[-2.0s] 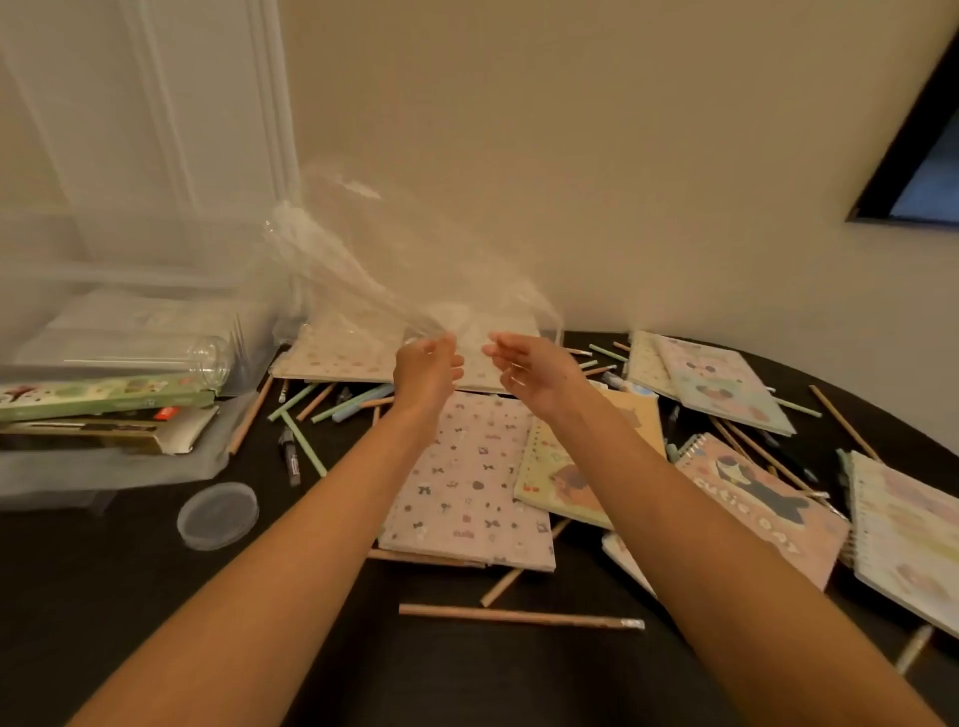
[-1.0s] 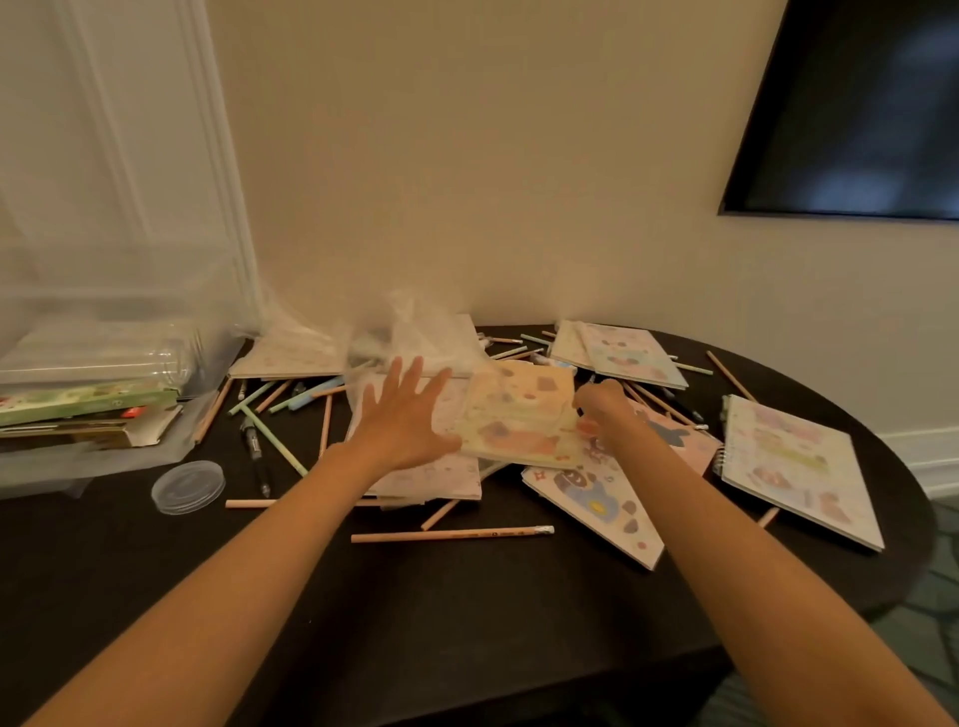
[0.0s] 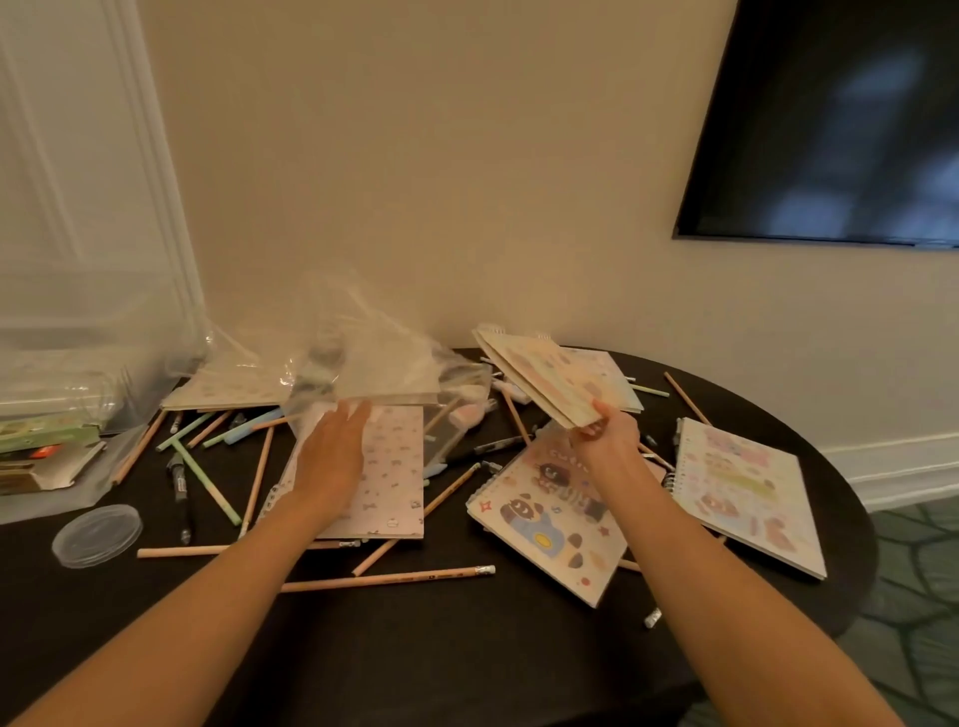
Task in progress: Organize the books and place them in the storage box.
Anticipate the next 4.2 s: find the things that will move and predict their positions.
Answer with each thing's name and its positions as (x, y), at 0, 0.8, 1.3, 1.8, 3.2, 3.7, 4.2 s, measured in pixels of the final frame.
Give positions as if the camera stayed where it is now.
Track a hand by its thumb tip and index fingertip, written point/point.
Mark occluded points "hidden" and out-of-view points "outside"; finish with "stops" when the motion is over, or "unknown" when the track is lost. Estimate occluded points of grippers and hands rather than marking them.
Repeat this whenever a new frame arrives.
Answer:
clear plastic bag: (382, 387) (378, 360) (373, 401) (325, 373) (353, 416) (420, 408) (403, 434)
yellow cartoon notebook: (542, 375) (443, 408) (487, 430) (485, 454) (433, 447) (414, 395) (397, 399)
left hand: (342, 440)/(361, 386) (352, 419)/(354, 388) (371, 487)/(363, 423) (327, 415)/(332, 428) (391, 429)/(398, 433) (453, 420)/(467, 423) (365, 403)/(350, 390)
right hand: (580, 402)/(582, 398) (542, 417)/(532, 410) (556, 444)/(547, 425) (557, 454)/(548, 438) (477, 456)/(469, 435) (463, 444)/(456, 424) (424, 462)/(426, 441)

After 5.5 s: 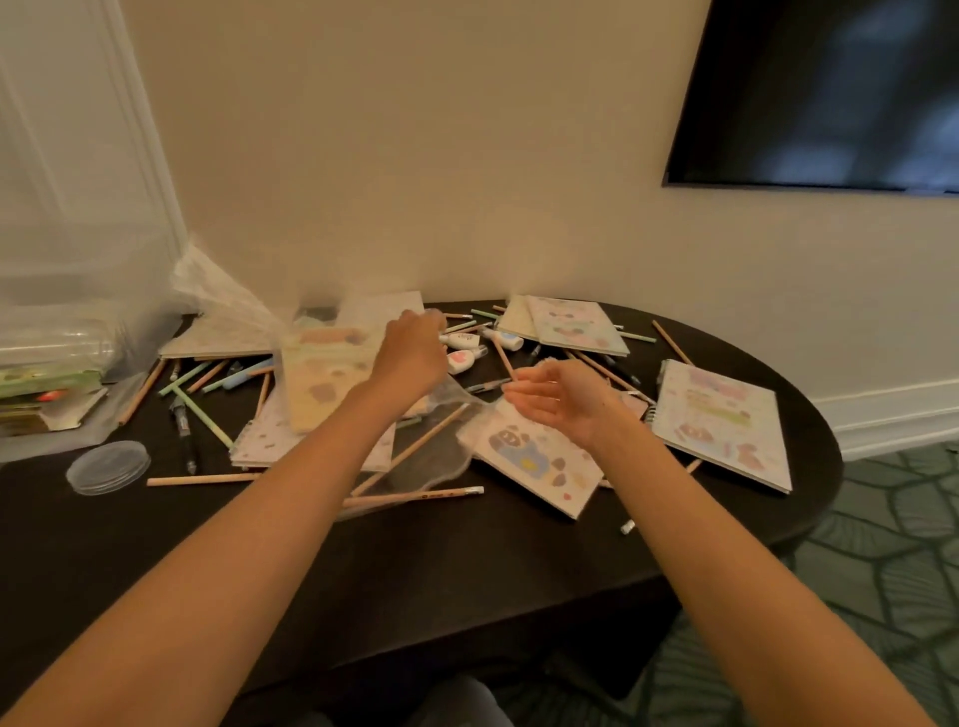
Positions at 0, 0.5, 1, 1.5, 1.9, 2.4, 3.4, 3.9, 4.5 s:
clear plastic bag: (367, 397) (384, 396) (384, 396) (384, 396) (384, 396) (384, 396) (373, 382) (372, 375) (372, 390)
pink Cutie Day notebook: (547, 442) (570, 425) (576, 410) (593, 357) (553, 334) (464, 361) (486, 411) (482, 398) (399, 404)
left hand: (428, 338)/(440, 323) (514, 390)/(497, 385) (511, 388)/(509, 375) (530, 324)/(529, 303) (511, 334)/(505, 329) (398, 374)/(403, 361) (374, 365)/(370, 399) (344, 405)/(348, 399) (371, 406)/(372, 345)
right hand: (524, 382)/(509, 377) (633, 409)/(634, 414) (631, 394)/(643, 383) (644, 327)/(633, 325) (603, 364)/(613, 352) (563, 350)/(556, 345) (560, 397)/(552, 380) (563, 382)/(559, 367) (453, 416)/(444, 413)

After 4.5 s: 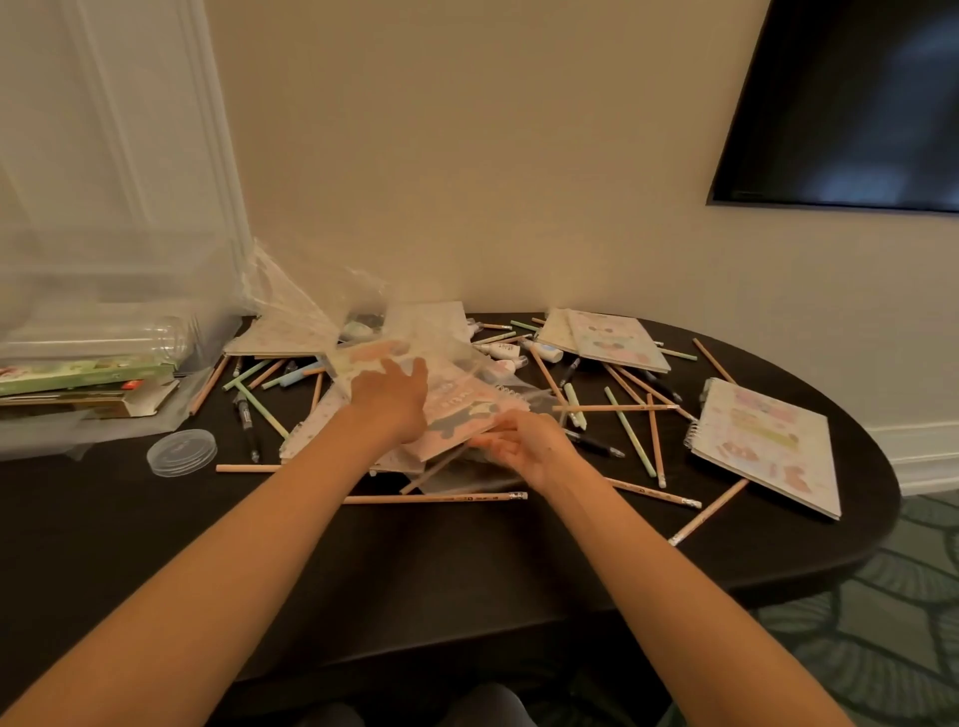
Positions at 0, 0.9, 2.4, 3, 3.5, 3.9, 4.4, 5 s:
clear plastic bag: (420, 393) (421, 369) (436, 395) (436, 395) (436, 395) (436, 395) (432, 385) (422, 371)
pink Cutie Day notebook: (447, 408) (396, 365) (395, 375) stops
mint and pink cartoon notebook: (616, 340) (616, 340) (613, 325) (584, 332) (509, 357) (570, 369) (545, 416) (494, 399)
left hand: (418, 408)/(420, 351) (462, 352)/(477, 349) (595, 338)/(579, 328) (505, 336)/(508, 321) (435, 368)/(430, 349) (447, 377)/(443, 355) (419, 382)/(406, 408) (421, 384)/(415, 385)
right hand: (496, 422)/(486, 419) (444, 400)/(437, 396) (654, 341)/(660, 344) (622, 324)/(623, 311) (606, 367)/(593, 352) (629, 392)/(624, 379) (620, 428)/(620, 414) (532, 411)/(554, 396)

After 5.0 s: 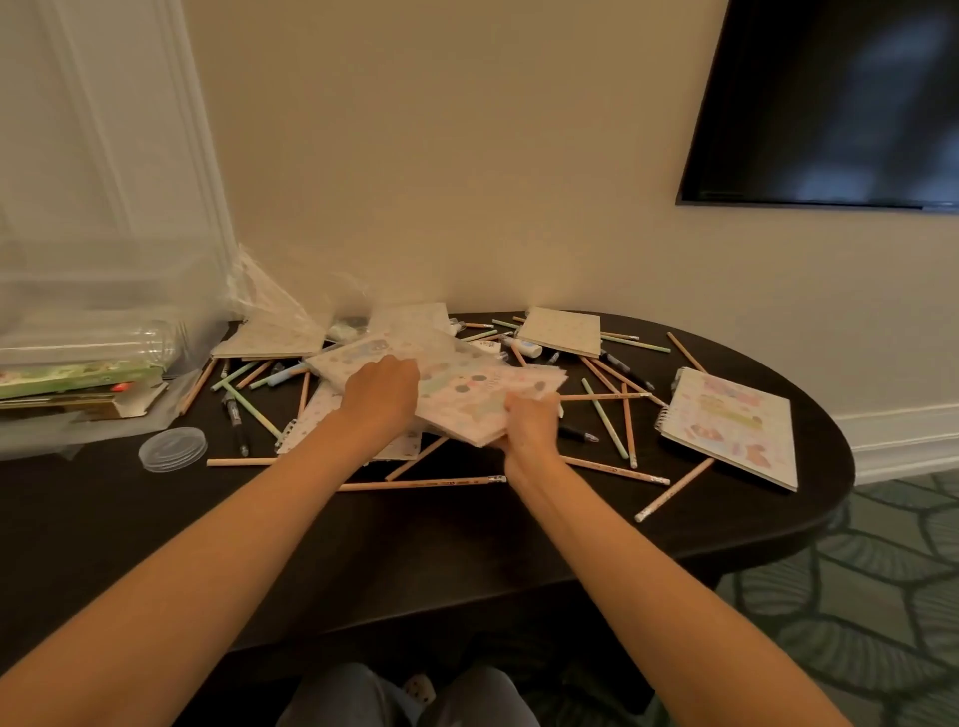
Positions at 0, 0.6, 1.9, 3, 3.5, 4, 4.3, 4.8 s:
clear plastic bag: (405, 367) (411, 366) (412, 382) (399, 386) (387, 390) (409, 396) stops
mint and pink cartoon notebook: (472, 390) (397, 358) (387, 367) (373, 371) stops
pale lilac cartoon notebook: (730, 424) (730, 424) (730, 424) (730, 424) (730, 424) (723, 425) (716, 418) (646, 361)
left hand: (402, 377)/(397, 379) (447, 350)/(446, 356) (434, 400)/(448, 356) (418, 392)/(419, 378) (478, 391)/(455, 354) (662, 406)/(642, 401) (682, 406)/(658, 397) (598, 331)/(592, 329)
right hand: (508, 400)/(530, 386) (439, 398)/(432, 371) (465, 415)/(460, 428) (454, 401)/(445, 402) (507, 368)/(498, 370) (763, 425)/(797, 424) (757, 430)/(783, 422) (689, 368)/(701, 362)

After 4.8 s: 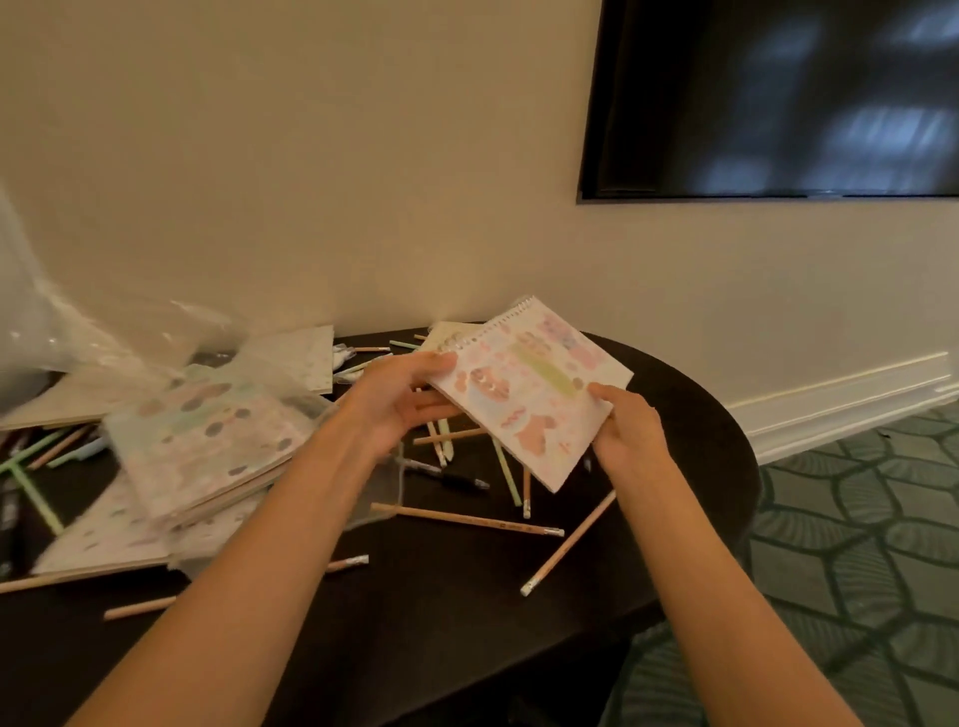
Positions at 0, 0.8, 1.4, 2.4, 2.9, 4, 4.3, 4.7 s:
clear plastic bag: (232, 457) (232, 457) (203, 432) (203, 442) (197, 422) (212, 466) (211, 460) (198, 454)
pale lilac cartoon notebook: (532, 387) (347, 383) (355, 467) (229, 466) (131, 419) (160, 442) (160, 445) (152, 447)
left hand: (461, 365)/(458, 361) (166, 390)/(208, 403) (172, 464)/(181, 461) (229, 422)/(235, 398) (241, 387)/(264, 379) (170, 479)/(201, 488) (97, 528)/(191, 502) (111, 572)/(154, 543)
right hand: (576, 394)/(592, 382) (434, 391)/(446, 375) (448, 456)/(453, 424) (290, 481)/(312, 435) (244, 428)/(234, 397) (321, 406)/(298, 393) (358, 492)/(264, 478) (334, 479)/(285, 472)

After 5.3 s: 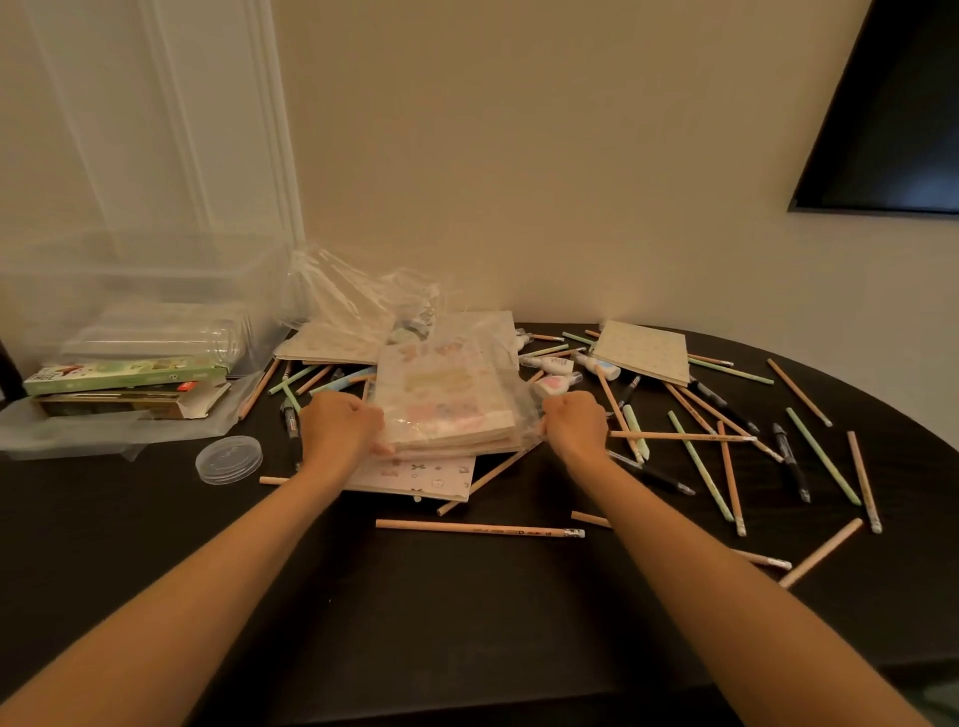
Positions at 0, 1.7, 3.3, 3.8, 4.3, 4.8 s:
clear plastic bag: (450, 393) (444, 293) (155, 216) (158, 282) (158, 281) (138, 235)
pale lilac cartoon notebook: (442, 390) (434, 279) (153, 218) (156, 284) (155, 283) (138, 237)
left hand: (371, 415)/(371, 433) (407, 272)/(391, 297) (174, 275)/(170, 263) (179, 326)/(186, 316) (181, 329)/(175, 320) (227, 200)/(224, 209)
right hand: (551, 398)/(541, 415) (546, 323)/(541, 310) (213, 215)/(208, 221) (214, 276)/(229, 298) (237, 276)/(231, 280) (293, 199)/(294, 213)

